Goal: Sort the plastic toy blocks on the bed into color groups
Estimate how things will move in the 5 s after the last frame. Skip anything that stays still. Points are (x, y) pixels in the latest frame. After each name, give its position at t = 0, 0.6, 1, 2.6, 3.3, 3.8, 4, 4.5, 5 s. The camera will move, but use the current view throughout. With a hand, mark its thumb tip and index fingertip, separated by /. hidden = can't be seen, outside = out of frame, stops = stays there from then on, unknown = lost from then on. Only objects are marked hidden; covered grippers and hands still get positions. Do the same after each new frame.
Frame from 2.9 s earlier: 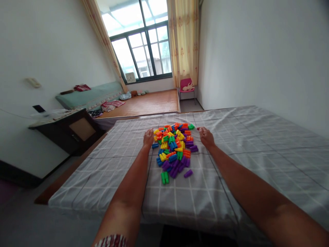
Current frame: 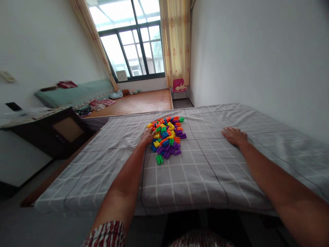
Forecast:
pile of colorful toy blocks: (167, 137) (167, 137) (167, 137) (166, 139) (172, 141) (172, 141) (174, 141) (176, 142) (177, 146)
right hand: (223, 132)/(224, 129) (180, 125)/(180, 125) unknown

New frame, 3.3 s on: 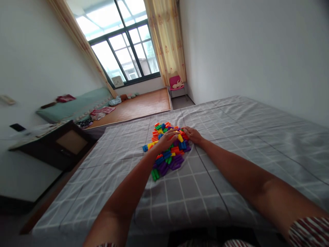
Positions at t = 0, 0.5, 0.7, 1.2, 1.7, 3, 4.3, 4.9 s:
left hand: (177, 136)/(180, 135) (156, 145)/(159, 144) (164, 143)/(166, 141) (154, 129)/(156, 129) (164, 128)/(165, 126) (152, 140)/(154, 137) (147, 141)/(149, 139) (147, 141)/(150, 140)
right hand: (184, 130)/(180, 130) (183, 130)/(181, 132) (185, 129)/(182, 131) (187, 129)/(183, 132) (185, 130)/(182, 131) (191, 126)/(188, 126) (202, 126)/(203, 121) (201, 120)/(201, 118)

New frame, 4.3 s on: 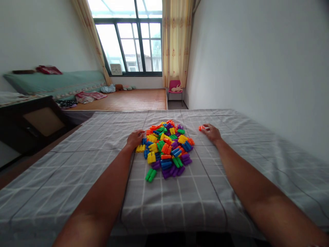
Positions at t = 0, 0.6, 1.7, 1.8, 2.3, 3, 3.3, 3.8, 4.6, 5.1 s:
orange toy block: (202, 128) (199, 124) (196, 121) stops
orange toy block: (191, 142) (191, 142) (191, 142) (191, 142) (192, 142) (210, 124) (210, 123) (203, 122) stops
right hand: (201, 129)/(202, 126) (200, 124)/(200, 122) (199, 126)/(196, 123) (200, 126)/(196, 123) (190, 141)/(188, 139) (209, 124)/(210, 122) (208, 125)/(209, 123) (207, 124)/(204, 120) (206, 125)/(204, 119) (198, 119)/(195, 117)

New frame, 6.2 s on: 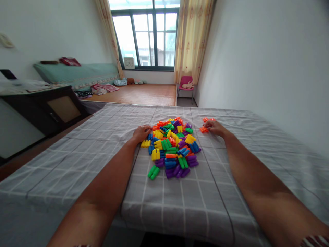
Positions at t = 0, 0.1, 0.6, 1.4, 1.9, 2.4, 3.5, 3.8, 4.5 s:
orange toy block: (204, 130) (204, 130) (208, 120) stops
orange toy block: hidden hidden hidden hidden (183, 128) (197, 127) (205, 131) (206, 123) (213, 118)
left hand: (150, 130)/(153, 130) (150, 130)/(153, 130) (150, 130)/(153, 130) (150, 130)/(153, 130) (150, 130)/(153, 130) (151, 131)/(153, 130) (145, 128)/(148, 127) (146, 129)/(148, 127) (146, 129)/(149, 129)
right hand: (207, 129)/(204, 128) (210, 127)/(206, 125) (208, 122)/(213, 119) (202, 116)/(206, 114) (182, 131)/(181, 128) (200, 126)/(193, 124) (206, 130)/(202, 123) (208, 127)/(206, 122) (212, 121)/(213, 117)

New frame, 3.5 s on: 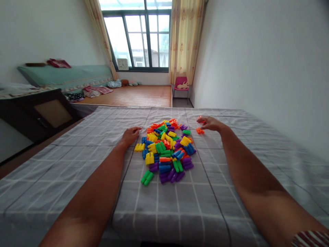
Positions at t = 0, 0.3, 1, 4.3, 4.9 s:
orange toy block: (200, 131) (201, 124) (207, 118) hidden hidden
right hand: (200, 130)/(196, 123) (202, 128)/(201, 123) (207, 121)/(207, 117) (212, 128)/(213, 125) (217, 123)/(216, 120)

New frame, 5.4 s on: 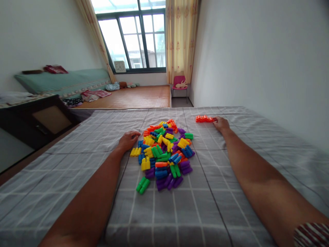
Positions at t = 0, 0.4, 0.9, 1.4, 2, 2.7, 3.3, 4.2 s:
orange toy block: hidden hidden hidden hidden (176, 141) (212, 115) (210, 118) (209, 119)
right hand: (214, 122)/(212, 119) (211, 122)/(210, 119) (179, 132)/(185, 134) (178, 132)/(178, 133) (176, 143)/(179, 141) (212, 114)/(215, 115) (212, 117)/(213, 118) (173, 131)/(171, 127)

